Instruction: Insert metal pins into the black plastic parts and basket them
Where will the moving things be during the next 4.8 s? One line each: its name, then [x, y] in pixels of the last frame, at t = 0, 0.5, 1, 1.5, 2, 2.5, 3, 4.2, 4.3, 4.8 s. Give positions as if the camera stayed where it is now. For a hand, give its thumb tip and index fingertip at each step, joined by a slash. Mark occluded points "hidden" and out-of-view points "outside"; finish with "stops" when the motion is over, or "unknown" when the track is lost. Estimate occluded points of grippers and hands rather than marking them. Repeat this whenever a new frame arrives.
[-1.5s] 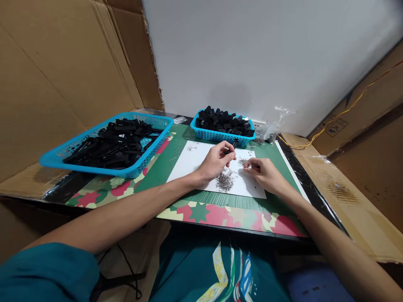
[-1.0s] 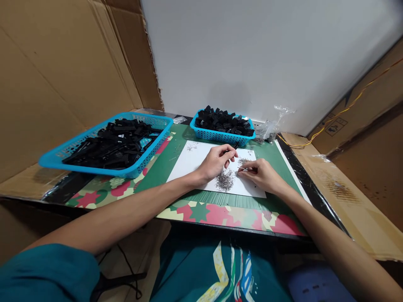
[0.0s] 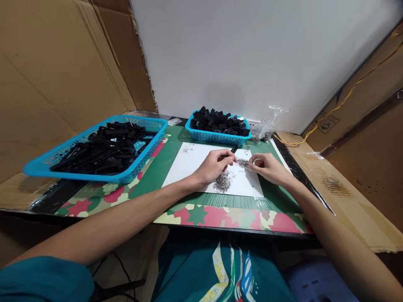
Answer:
black plastic part: [234, 150] [240, 152] [242, 152] [239, 151] [240, 161] [241, 173] stops
left hand: [236, 157]/[236, 162] [248, 163]/[247, 163] [247, 160]/[242, 163] [246, 163]/[242, 164] [239, 166]/[246, 158] [240, 178]/[234, 176] [241, 178]/[237, 177] stops
right hand: [247, 166]/[250, 169] [248, 159]/[249, 161] [243, 160]/[246, 162] [247, 159]/[245, 162] [255, 162]/[254, 166] [249, 170]/[250, 175] [249, 171]/[250, 176] [254, 157]/[249, 160] [253, 155]/[252, 158] [243, 161]/[251, 164]

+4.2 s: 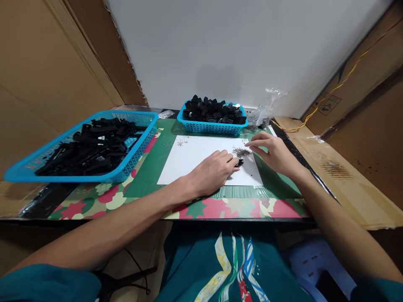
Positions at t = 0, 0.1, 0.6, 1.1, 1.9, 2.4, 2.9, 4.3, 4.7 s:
black plastic part: [239, 163] [240, 162] [240, 162] [239, 163] [201, 111] [185, 101] hidden hidden hidden
black plastic part: hidden hidden hidden hidden hidden hidden hidden [122, 113] [213, 153]
left hand: [237, 170]/[233, 169] [237, 170]/[233, 169] [238, 169]/[234, 170] [237, 171]/[234, 171] [203, 119]/[202, 115] [188, 99]/[183, 107] [170, 103]/[165, 107] [128, 99]/[127, 106] [231, 136]/[228, 140]
right hand: [251, 146]/[245, 149] [248, 143]/[248, 147] [239, 150]/[247, 153] [237, 149]/[247, 153] [248, 143]/[253, 148] [243, 151]/[244, 158] [243, 153]/[240, 158] [240, 160]/[243, 163] [243, 147]/[245, 151]

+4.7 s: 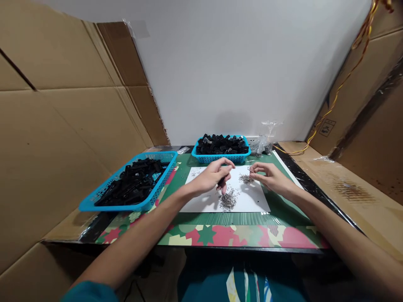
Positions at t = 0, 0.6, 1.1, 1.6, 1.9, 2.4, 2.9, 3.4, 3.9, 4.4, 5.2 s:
black plastic part: [222, 181] [233, 173] [241, 179] [237, 178] [234, 179] [230, 174] [244, 177] [244, 185] stops
left hand: [235, 166]/[234, 169] [242, 175]/[238, 167] [246, 180]/[247, 175] [243, 178]/[244, 183] [243, 177]/[243, 180] [242, 176]/[241, 170] [245, 184]/[245, 172] [247, 194]/[250, 188] [248, 193]/[249, 191] [247, 191]/[247, 190] [245, 192]/[246, 193]
right hand: [248, 174]/[251, 177] [247, 175]/[245, 174] [245, 184]/[249, 175] [244, 181]/[247, 177] [244, 177]/[245, 178] [246, 171]/[249, 175] [252, 171]/[258, 174] [250, 183]/[255, 186] [248, 183]/[251, 187] stops

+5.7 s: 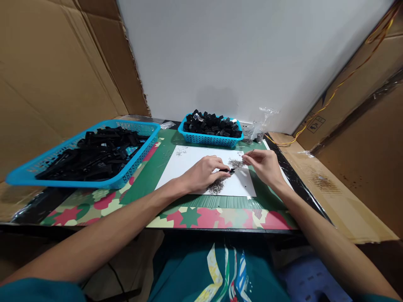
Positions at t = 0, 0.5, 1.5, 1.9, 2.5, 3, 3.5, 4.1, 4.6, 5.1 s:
black plastic part: [229, 171] [230, 171] [230, 163] [221, 151] [225, 153] [233, 160] [235, 166] [235, 157] stops
left hand: [231, 174]/[233, 173] [229, 176]/[232, 173] [230, 165]/[231, 164] [225, 155]/[227, 153] [226, 158]/[226, 161] [236, 168]/[232, 168] [238, 176]/[232, 174] [236, 172]/[229, 169] [238, 170]/[230, 167] [237, 169]/[225, 154]
right hand: [242, 156]/[242, 160] [235, 159]/[239, 165] [244, 149]/[245, 155] [240, 158]/[237, 164] [230, 174]/[232, 177] [232, 166]/[234, 168] [232, 173]/[232, 174] [232, 167]/[231, 170] [234, 166]/[233, 168] [239, 166]/[237, 169]

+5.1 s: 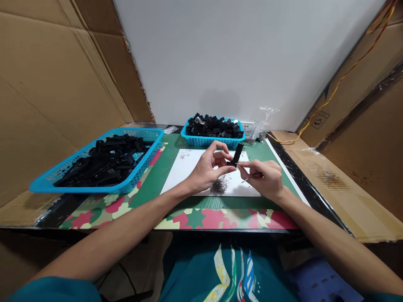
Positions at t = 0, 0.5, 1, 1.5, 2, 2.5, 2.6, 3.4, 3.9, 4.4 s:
black plastic part: [237, 155] [235, 156] [239, 155] [235, 165] [242, 173] [240, 174] [240, 174] [233, 154] [183, 116] hidden
thin metal pin: [244, 180] [243, 181] hidden hidden hidden hidden hidden hidden [257, 152] [251, 153]
left hand: [239, 169]/[227, 155] [237, 169]/[235, 151] [236, 164]/[240, 164] [239, 171]/[236, 166] [238, 178]/[237, 176] [237, 178]/[238, 176] [237, 178]/[237, 177] [229, 157]/[225, 155] [182, 115]/[179, 118] [187, 124]/[188, 126]
right hand: [241, 166]/[239, 169] [240, 168]/[236, 171] [239, 167]/[235, 166] [240, 168]/[239, 170] [248, 158]/[243, 161] [234, 163]/[239, 166] [234, 163]/[239, 167] [257, 147]/[258, 151] [248, 157]/[250, 162] [246, 158]/[246, 163]

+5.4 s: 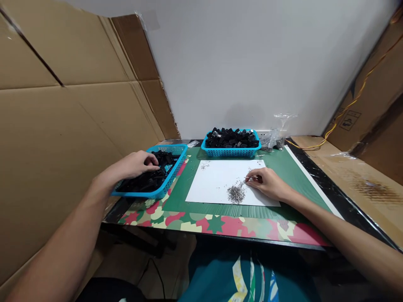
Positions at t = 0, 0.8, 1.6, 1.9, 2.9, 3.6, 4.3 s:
black plastic part: hidden hidden [145, 156] [169, 161] [251, 177] [248, 165] [248, 168]
thin metal pin: [247, 180] [247, 174] [251, 173] [251, 174] [261, 170] [255, 175] [260, 183]
left hand: [161, 169]/[158, 168] [167, 174]/[161, 174] [154, 162]/[152, 159] unknown
right hand: [247, 181]/[246, 184] [247, 178]/[250, 180] [248, 181]/[247, 176] [250, 179]/[251, 178] [259, 168]/[262, 171] [254, 175]/[252, 175] [252, 176]/[254, 183]

